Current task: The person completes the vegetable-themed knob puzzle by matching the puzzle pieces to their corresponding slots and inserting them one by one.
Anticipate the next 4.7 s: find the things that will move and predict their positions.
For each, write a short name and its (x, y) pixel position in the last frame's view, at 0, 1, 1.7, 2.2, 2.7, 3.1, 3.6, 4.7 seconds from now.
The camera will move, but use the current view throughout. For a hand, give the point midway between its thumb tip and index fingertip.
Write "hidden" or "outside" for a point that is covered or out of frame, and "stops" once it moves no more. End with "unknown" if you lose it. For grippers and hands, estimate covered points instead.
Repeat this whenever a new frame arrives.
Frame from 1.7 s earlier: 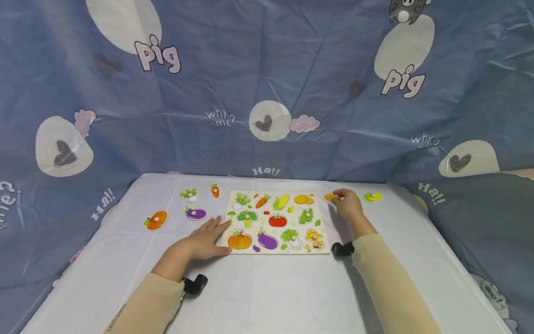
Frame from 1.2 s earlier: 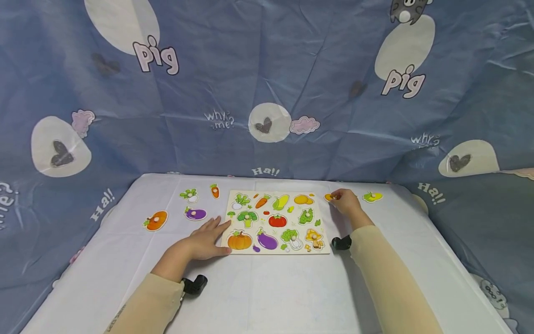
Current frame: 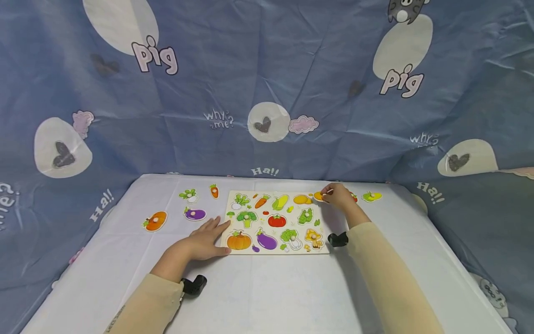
orange-yellow potato puzzle piece: (320, 197) (300, 199) stops
right hand: (317, 196) (296, 198) (296, 199) (297, 198) (303, 191) (315, 191) (332, 188) (344, 196)

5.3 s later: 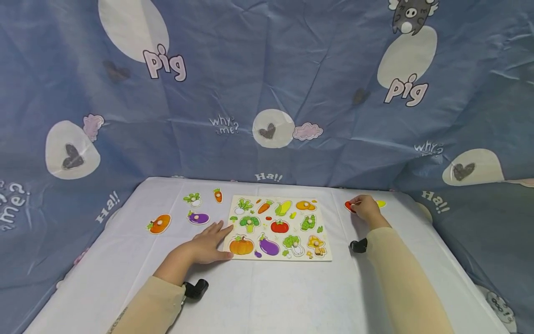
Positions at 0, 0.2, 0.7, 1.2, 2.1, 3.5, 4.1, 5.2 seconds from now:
red tomato puzzle piece: (351, 206) (351, 205) (344, 200) (332, 202) (297, 217) (280, 226) stops
right hand: (346, 206) (345, 204) (338, 199) (325, 201) (289, 215) (272, 225) (271, 226) (305, 207)

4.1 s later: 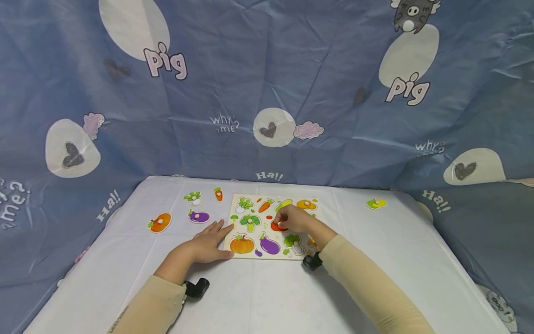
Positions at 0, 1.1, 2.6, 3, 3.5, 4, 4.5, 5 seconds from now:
yellow-green corn puzzle piece: (377, 203) (377, 203) (377, 203) (377, 203) (374, 204) (369, 210) (366, 213) (355, 216)
right hand: (272, 225) (306, 206) (367, 196) (370, 200) (370, 204) (365, 209) (361, 212) (349, 213)

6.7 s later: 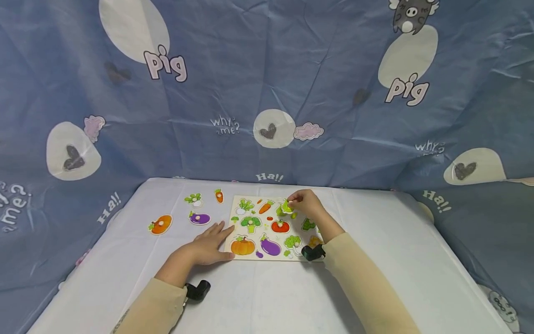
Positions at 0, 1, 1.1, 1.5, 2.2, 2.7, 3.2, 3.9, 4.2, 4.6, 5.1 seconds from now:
right hand: (283, 203) (276, 208) (276, 208) (277, 207) (288, 203) (299, 209) (319, 219) (322, 238) (322, 241) (321, 242) unknown

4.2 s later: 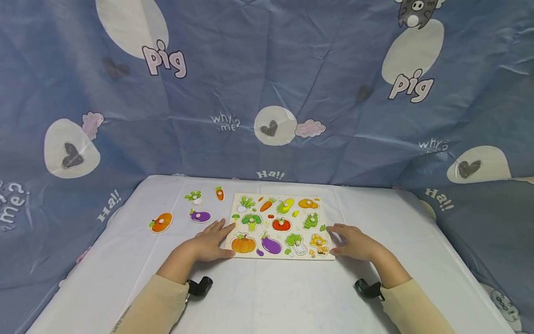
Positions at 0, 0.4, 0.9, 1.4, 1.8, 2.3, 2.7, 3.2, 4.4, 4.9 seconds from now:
purple eggplant puzzle piece: (201, 216) (201, 216) (201, 216) (201, 216) (201, 215) (201, 216) (201, 216) (201, 216) (237, 218) (254, 229)

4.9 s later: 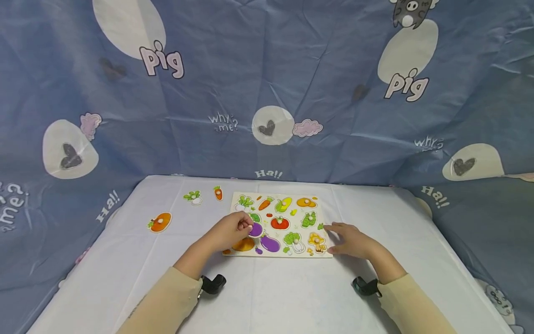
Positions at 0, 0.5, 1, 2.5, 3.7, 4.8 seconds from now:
purple eggplant puzzle piece: (253, 228) (263, 238) (269, 244) stops
left hand: (246, 229) (256, 237) (262, 241) (257, 242) (179, 206) (157, 220)

